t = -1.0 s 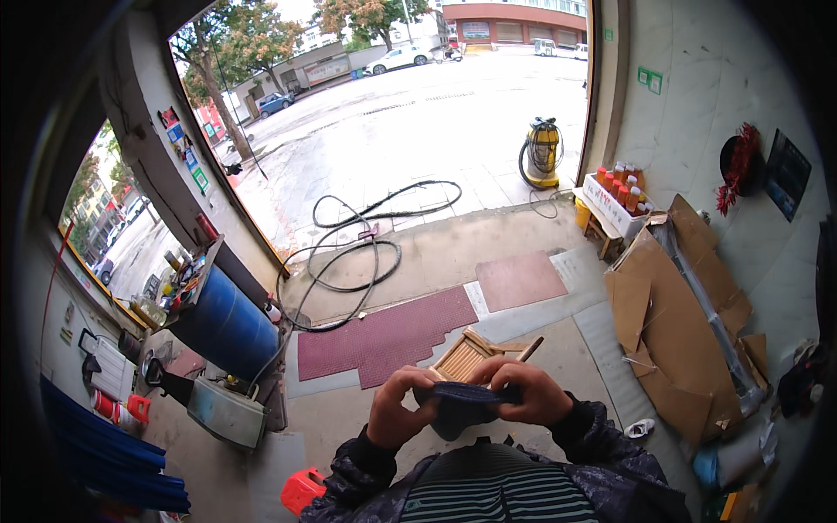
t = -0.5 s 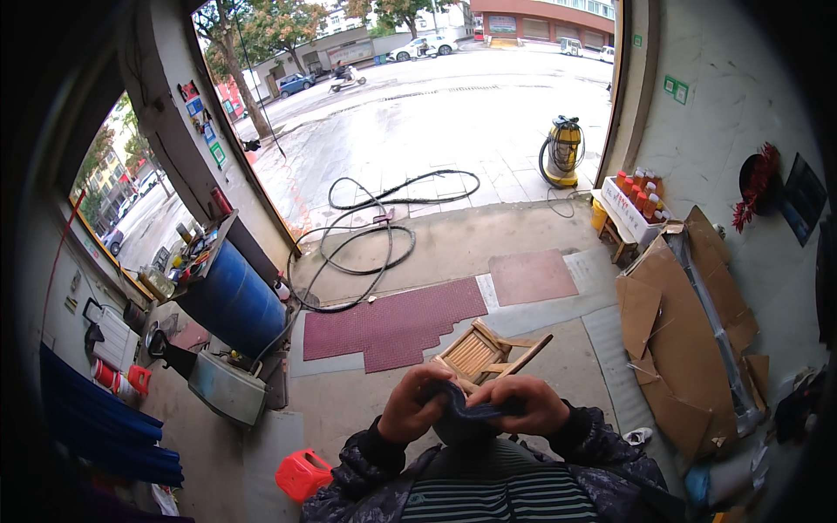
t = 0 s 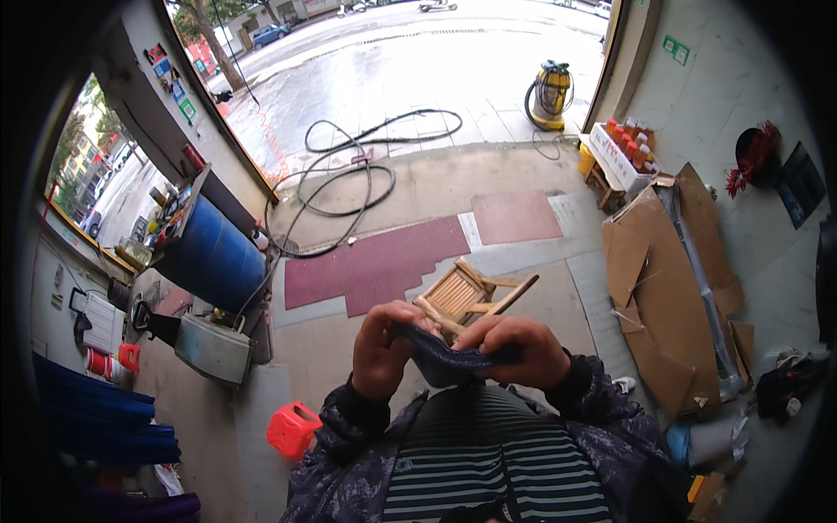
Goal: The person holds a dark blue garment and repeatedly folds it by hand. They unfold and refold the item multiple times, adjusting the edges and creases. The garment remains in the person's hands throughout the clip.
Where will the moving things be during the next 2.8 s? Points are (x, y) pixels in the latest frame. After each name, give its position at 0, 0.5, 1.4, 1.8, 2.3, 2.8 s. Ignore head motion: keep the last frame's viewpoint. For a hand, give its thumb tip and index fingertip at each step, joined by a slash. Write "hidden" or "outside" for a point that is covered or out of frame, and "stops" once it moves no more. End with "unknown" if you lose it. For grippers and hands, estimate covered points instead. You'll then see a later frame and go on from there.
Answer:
dark blue garment: (449, 357) (458, 375) (472, 356) (467, 348) (470, 345) (443, 351)
left hand: (418, 336)/(408, 317) (443, 362)/(443, 326) (481, 394)/(480, 333) (461, 362)/(455, 324) (473, 367)/(468, 331) (438, 368)/(443, 335)
right hand: (480, 375)/(486, 353) (477, 381)/(481, 366) (472, 364)/(495, 326) (475, 372)/(469, 327) (473, 359)/(484, 328) (446, 365)/(444, 332)

